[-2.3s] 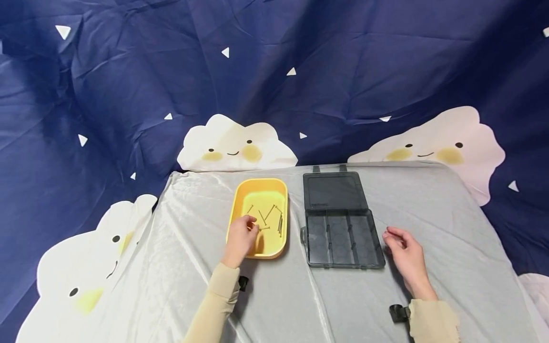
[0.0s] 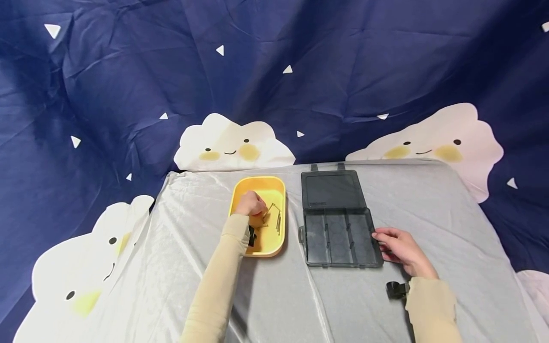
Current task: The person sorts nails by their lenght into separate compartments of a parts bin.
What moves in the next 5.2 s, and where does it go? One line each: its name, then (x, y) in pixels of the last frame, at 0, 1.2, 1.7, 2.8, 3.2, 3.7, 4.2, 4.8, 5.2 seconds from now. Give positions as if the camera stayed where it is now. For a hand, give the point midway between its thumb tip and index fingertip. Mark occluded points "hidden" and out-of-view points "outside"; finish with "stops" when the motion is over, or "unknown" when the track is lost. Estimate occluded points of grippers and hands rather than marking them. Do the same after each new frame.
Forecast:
long metal nail: (269, 209) hidden hidden (263, 195) (266, 194) (276, 190) (287, 192) (306, 200) (313, 207)
left hand: (271, 210) (274, 215) (277, 216) (272, 201) (275, 197) (284, 195) (295, 198) (312, 206) (318, 211)

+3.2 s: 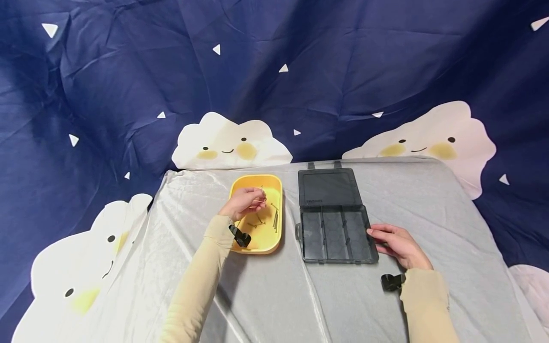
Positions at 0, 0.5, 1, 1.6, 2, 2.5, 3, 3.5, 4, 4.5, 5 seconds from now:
long metal nail: (263, 191) (272, 188) (284, 190) (303, 198) (309, 204) (312, 210) (312, 211) (313, 219) stops
left hand: (272, 195) (281, 193) (291, 196) (308, 203) (314, 208) (316, 214) (316, 215) (314, 210) (299, 199) (277, 200) (280, 211)

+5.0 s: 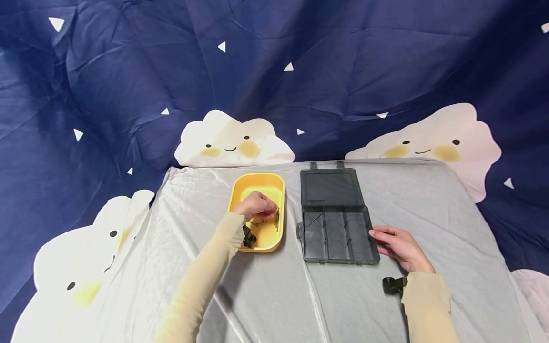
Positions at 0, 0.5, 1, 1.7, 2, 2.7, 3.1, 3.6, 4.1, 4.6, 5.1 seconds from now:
long metal nail: (276, 220) hidden hidden hidden hidden hidden hidden hidden hidden (269, 206) (268, 200)
left hand: (282, 210) (282, 216) (282, 215) (282, 215) (279, 216) (276, 219) (277, 218) (277, 217) (277, 216) (275, 213) (274, 207)

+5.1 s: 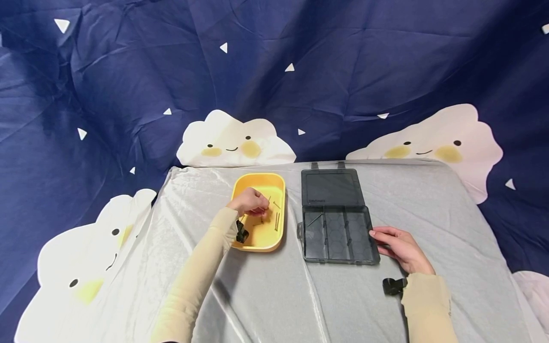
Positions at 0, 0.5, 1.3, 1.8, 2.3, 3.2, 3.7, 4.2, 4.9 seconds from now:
long metal nail: (269, 200) (271, 195) (284, 192) (302, 206) (312, 216) (315, 225) (315, 228) (315, 232) (315, 234)
left hand: (275, 207) (277, 200) (294, 201) (307, 212) (317, 222) (320, 229) (320, 229) (320, 228) (300, 215)

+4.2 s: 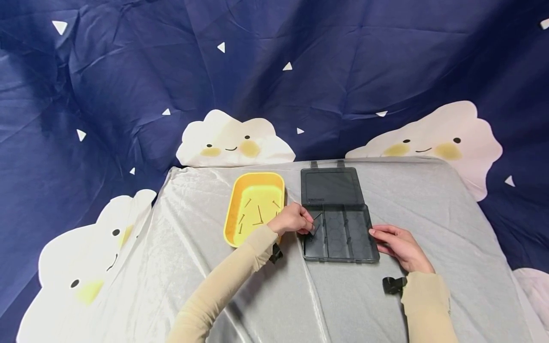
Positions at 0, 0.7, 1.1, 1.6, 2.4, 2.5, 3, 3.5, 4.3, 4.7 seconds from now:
left hand: (319, 227) (299, 214) (277, 210) (266, 217) (282, 224) (281, 224) (280, 224) (275, 225) (277, 229) (278, 228)

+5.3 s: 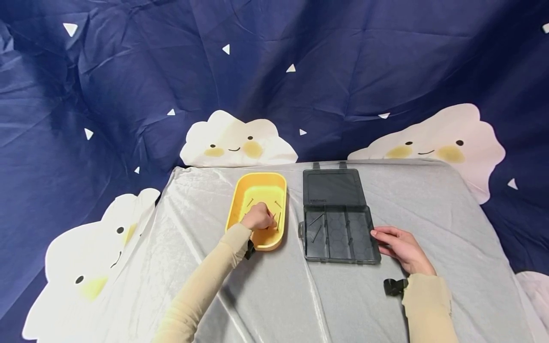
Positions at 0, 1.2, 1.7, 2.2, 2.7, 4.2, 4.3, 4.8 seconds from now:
long metal nail: (274, 217) (274, 206) (279, 200) (289, 199) (300, 208) (317, 230) (317, 231) (319, 236)
left hand: (279, 225) (281, 210) (286, 206) (295, 206) (306, 213) (322, 237) (322, 238) (320, 241)

